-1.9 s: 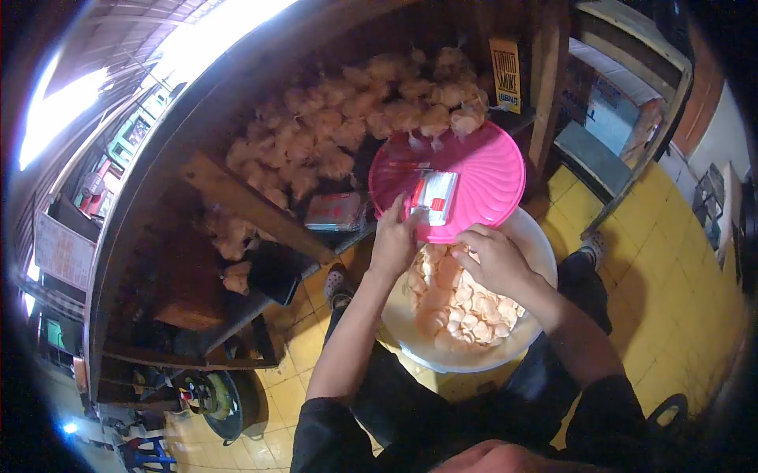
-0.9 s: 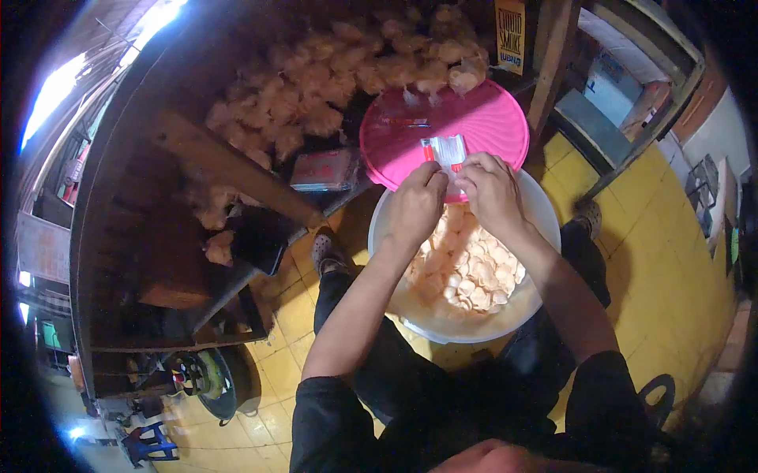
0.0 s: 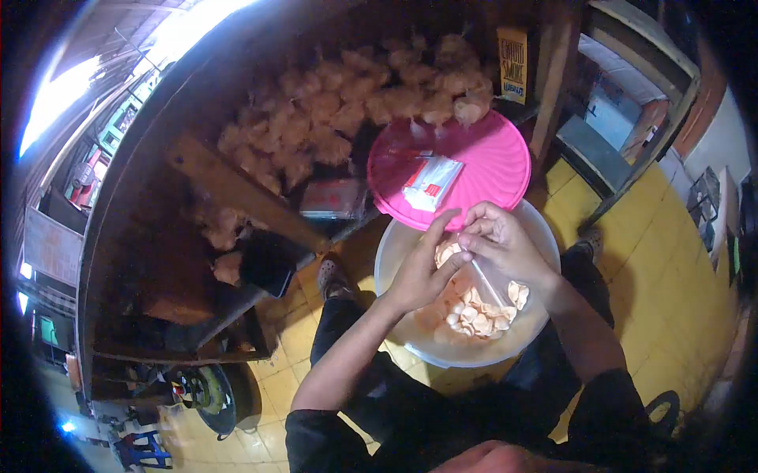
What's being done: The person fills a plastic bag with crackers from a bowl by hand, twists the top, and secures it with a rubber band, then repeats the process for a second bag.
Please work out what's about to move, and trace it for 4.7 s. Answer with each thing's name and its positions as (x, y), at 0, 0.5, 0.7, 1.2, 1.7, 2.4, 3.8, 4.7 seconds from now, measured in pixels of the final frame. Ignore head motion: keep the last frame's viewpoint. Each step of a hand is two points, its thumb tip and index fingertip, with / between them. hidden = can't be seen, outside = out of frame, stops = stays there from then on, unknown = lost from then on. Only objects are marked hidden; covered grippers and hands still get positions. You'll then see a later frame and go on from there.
small clear plastic bag: (480, 272) (442, 254) (401, 257) (429, 278) (431, 270) (421, 280) (426, 283) (431, 284)
left hand: (463, 240)/(463, 224) (412, 245)/(405, 235) (447, 265)/(431, 261) (411, 256)/(398, 248) (395, 276)/(397, 272) (401, 254)/(409, 248) (409, 272)/(418, 261) (420, 260)/(426, 253)
right hand: (463, 239)/(461, 217) (461, 259)/(454, 252) (457, 261)/(457, 261) (449, 254)/(453, 263) (434, 275)/(431, 251) (446, 293)/(435, 280) (441, 280)/(449, 268) (451, 257)/(429, 249)

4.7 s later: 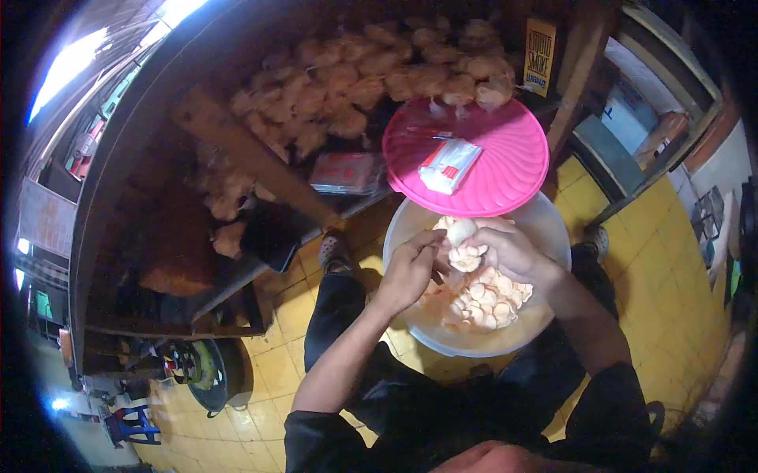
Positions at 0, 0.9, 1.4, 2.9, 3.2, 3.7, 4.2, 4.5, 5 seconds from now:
small clear plastic bag: (443, 270) (442, 270) (445, 277) (456, 264) (459, 264) (457, 264) (452, 268) (432, 228) (422, 224)
left hand: (434, 243)/(440, 237) (444, 239)/(443, 227) (452, 261)/(459, 241) (456, 266)/(456, 230) (452, 258)/(459, 230) (426, 239)/(438, 222) (436, 227)/(490, 259) (448, 236)/(458, 252) (439, 236)/(459, 253)
right hand: (469, 243)/(446, 232) (456, 262)/(449, 234) (449, 268)/(442, 236) (460, 245)/(467, 229) (460, 243)/(461, 227) (462, 244)/(455, 229) (454, 277)/(453, 262) (456, 311)/(444, 302) (432, 298)/(421, 283)

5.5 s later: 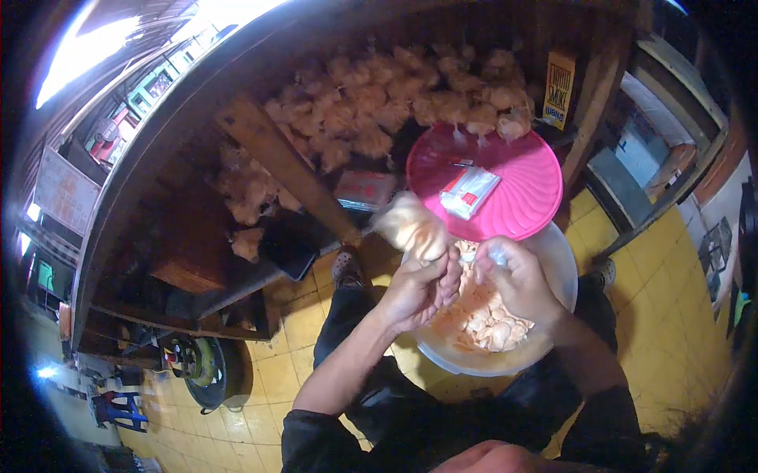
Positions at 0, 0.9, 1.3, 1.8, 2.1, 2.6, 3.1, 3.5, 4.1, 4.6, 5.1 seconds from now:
red and white pack of plastic bags: (469, 190) (469, 190) (469, 190) (469, 190) (469, 190) (469, 190) (469, 190) (469, 190) (472, 191) (478, 203) (491, 204)
small clear plastic bag: (415, 231) (474, 276) (463, 277) (467, 273) (467, 269) (473, 267) (464, 285) (494, 277) hidden hidden hidden
left hand: (447, 246)/(453, 255) (463, 264)/(456, 261) (467, 259)/(468, 245) (471, 263)/(472, 253) (480, 260)/(478, 250) (473, 273)/(466, 264) (463, 257)/(469, 241) (487, 272)/(488, 258) (437, 211)/(452, 193) (472, 216)/(474, 206) (471, 216)/(474, 204)
right hand: (481, 263)/(484, 262) (470, 255)/(475, 247) (477, 251)/(474, 242) (481, 254)/(482, 246) (489, 249)/(486, 237) (484, 271)/(482, 264) (480, 261)/(479, 250) (504, 245)/(495, 255) (513, 230)/(511, 219) (491, 218)/(490, 210) (516, 206)/(514, 202)

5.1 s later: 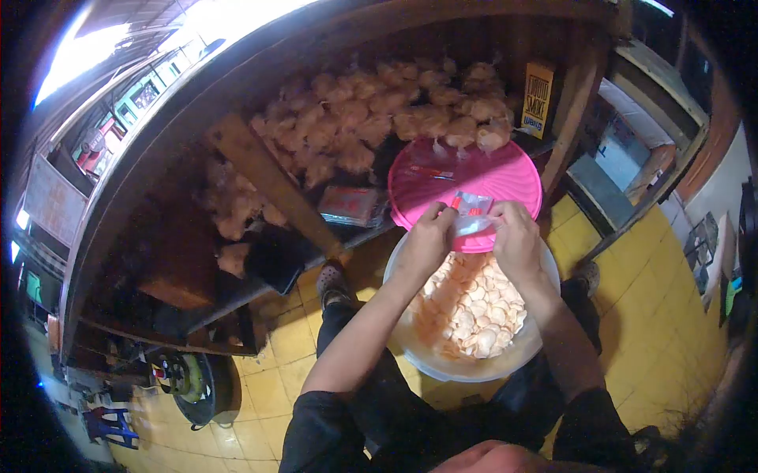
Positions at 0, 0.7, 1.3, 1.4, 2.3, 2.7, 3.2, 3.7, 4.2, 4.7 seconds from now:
red and white pack of plastic bags: (471, 214) (450, 207) stops
small clear plastic bag: (473, 226) (461, 231) (452, 243) (460, 262) (414, 278) (411, 285) (446, 283) (463, 289) (455, 297) (454, 288)
handful of pale crackers: hidden hidden hidden hidden hidden hidden (475, 269) (477, 280) (462, 267) (458, 268)
left hand: (451, 227)/(454, 215) (477, 266)/(451, 211) (465, 265)/(463, 266) (455, 258)/(459, 262) (398, 281)/(389, 267) (394, 280)/(406, 276) (427, 286)/(440, 268) (477, 310)/(478, 268) (451, 283)/(451, 266) (447, 272)/(452, 266)
right hand: (495, 215)/(493, 212) (491, 221)/(487, 211) (484, 225)/(487, 219) (473, 243)/(484, 236) (426, 288)/(427, 257) (434, 337)/(434, 332) (465, 273)/(466, 253) (469, 278)/(472, 263) (469, 283)/(462, 271) (472, 272)/(467, 260)

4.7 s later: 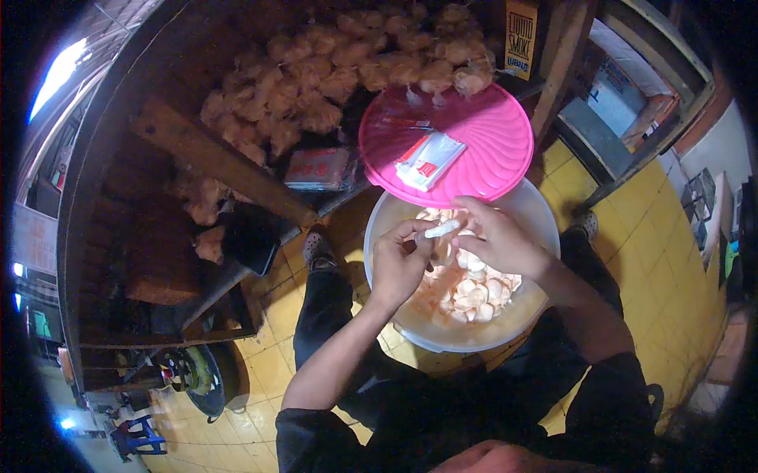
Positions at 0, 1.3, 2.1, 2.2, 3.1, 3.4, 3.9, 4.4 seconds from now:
small clear plastic bag: (441, 252) (443, 246) (428, 250) (430, 251) (440, 262) (444, 261) (417, 247) (429, 254)
left hand: (431, 235)/(436, 227) (458, 251)/(447, 214) (406, 240)/(416, 230) (403, 240)/(414, 231) (452, 259)/(442, 231) (436, 254)/(440, 237) (396, 235)/(404, 224) (425, 239)/(429, 231)
right hand: (459, 233)/(453, 220) (444, 221)/(453, 218) (470, 319)/(461, 297) (473, 324)/(460, 310) (454, 211)/(444, 230) (448, 243)/(452, 242) (438, 309)/(434, 318) (440, 247)/(436, 233)

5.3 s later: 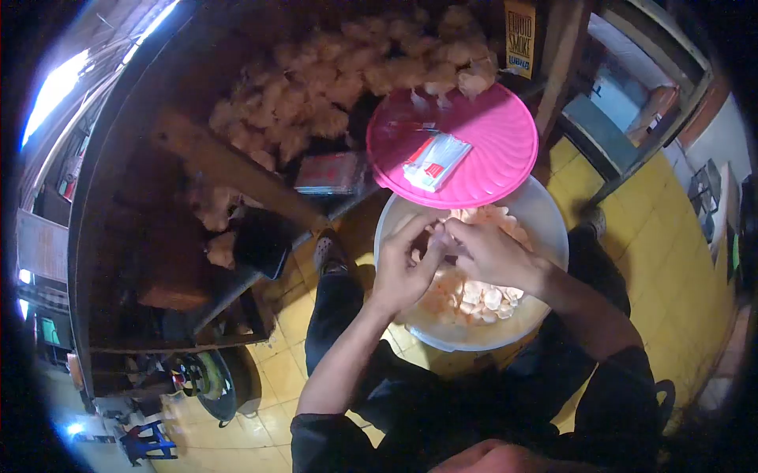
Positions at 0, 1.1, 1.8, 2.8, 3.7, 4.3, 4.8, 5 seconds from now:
small clear plastic bag: (442, 248) (469, 260) (403, 201) (454, 272) (456, 287) (443, 245) (446, 261) (443, 269)
left hand: (439, 245)/(445, 216) (466, 234)/(477, 241) (419, 210)/(443, 222) (437, 243)/(434, 234) (441, 246)/(443, 234) (457, 227)/(452, 217) (447, 254)/(438, 237) (446, 258)/(440, 249)
right hand: (450, 251)/(445, 234) (484, 174)/(474, 202) (454, 253)/(460, 238) (444, 231)/(448, 227) (456, 246)/(450, 236) (465, 213)/(464, 206) (455, 240)/(455, 231) (457, 254)/(459, 248)

